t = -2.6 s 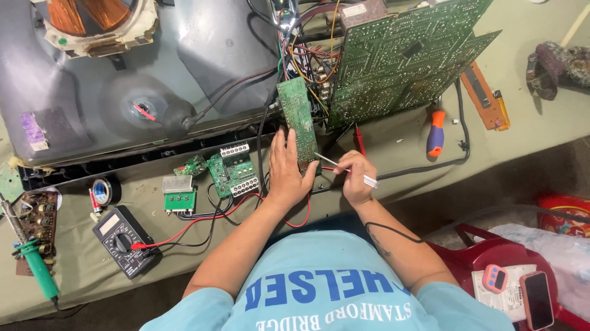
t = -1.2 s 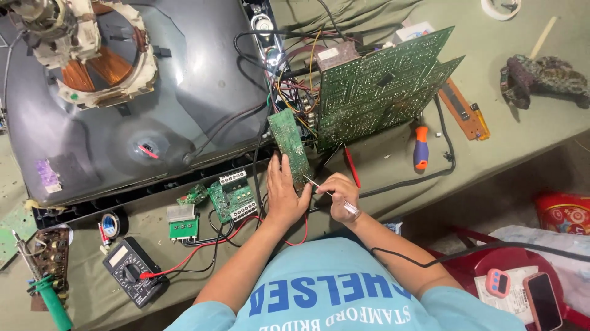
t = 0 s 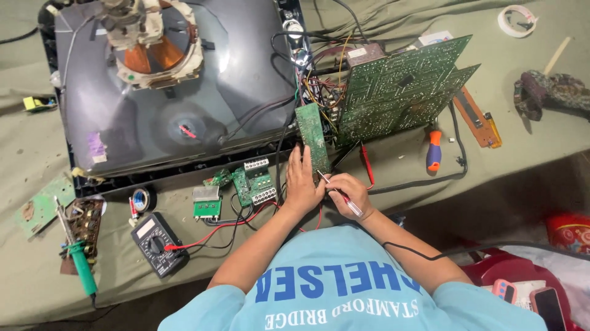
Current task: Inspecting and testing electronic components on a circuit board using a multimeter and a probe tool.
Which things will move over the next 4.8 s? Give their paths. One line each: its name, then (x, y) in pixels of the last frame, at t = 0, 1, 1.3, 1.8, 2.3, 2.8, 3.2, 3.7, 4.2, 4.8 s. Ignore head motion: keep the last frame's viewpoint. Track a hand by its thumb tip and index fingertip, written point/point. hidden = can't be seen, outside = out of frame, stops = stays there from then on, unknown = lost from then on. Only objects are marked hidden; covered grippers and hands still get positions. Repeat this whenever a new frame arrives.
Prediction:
right hand: (329, 191)/(326, 187) (330, 191)/(328, 187) (330, 191)/(327, 189) (335, 191)/(327, 190) (331, 194)/(325, 196) (335, 196)/(329, 197) (331, 194)/(329, 196) (328, 197)/(330, 195) (331, 197)/(333, 199) (333, 197)/(334, 200)

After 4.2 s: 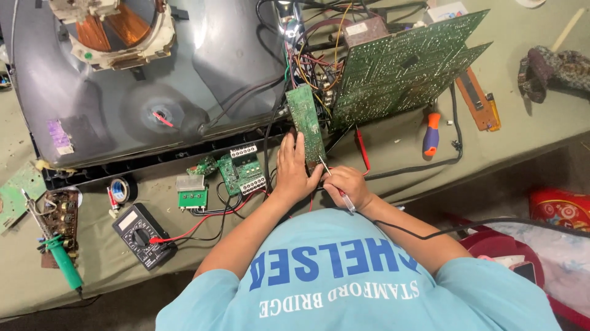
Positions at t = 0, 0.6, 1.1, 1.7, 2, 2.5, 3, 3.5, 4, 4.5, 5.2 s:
small clear-handled tester screwdriver: (337, 185) (338, 184) (337, 184) (338, 185) (338, 184) (339, 183) (339, 186) (338, 185) (332, 169) (319, 151) (311, 147)
left hand: (322, 166)/(300, 135) (323, 166)/(300, 135) (323, 166)/(301, 134) (324, 167)/(302, 134) (322, 164)/(301, 136) (331, 176)/(306, 150) (304, 133)/(292, 116) (308, 116)/(287, 88) (305, 116)/(289, 91) (304, 122)/(283, 87) (302, 122)/(280, 89)
right hand: (323, 185)/(325, 186) (325, 185)/(326, 187) (324, 184)/(326, 186) (325, 185)/(329, 188) (325, 184)/(329, 188) (327, 185)/(330, 187) (322, 188)/(327, 187) (322, 187)/(323, 185) (323, 177)/(312, 161) (307, 150)/(298, 126) (299, 152)/(292, 132)

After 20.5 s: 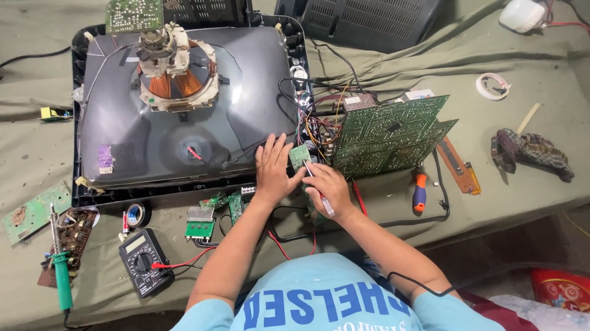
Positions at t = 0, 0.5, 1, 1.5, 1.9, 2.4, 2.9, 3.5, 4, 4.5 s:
small clear-handled tester screwdriver: (318, 188) (323, 186) (321, 190) (325, 197) (326, 204) (330, 213) stops
left hand: (306, 167)/(292, 144) (307, 167)/(292, 145) (307, 167)/(292, 144) (308, 167)/(293, 144) (307, 167)/(293, 143) (312, 179)/(303, 154) (311, 209)/(304, 183) (317, 211)/(307, 184) stops
right hand: (305, 189)/(303, 180) (311, 183)/(308, 175) (309, 188)/(306, 182) (313, 195)/(309, 190) (314, 202)/(312, 197) (319, 212)/(316, 206) (322, 213)/(317, 207) stops

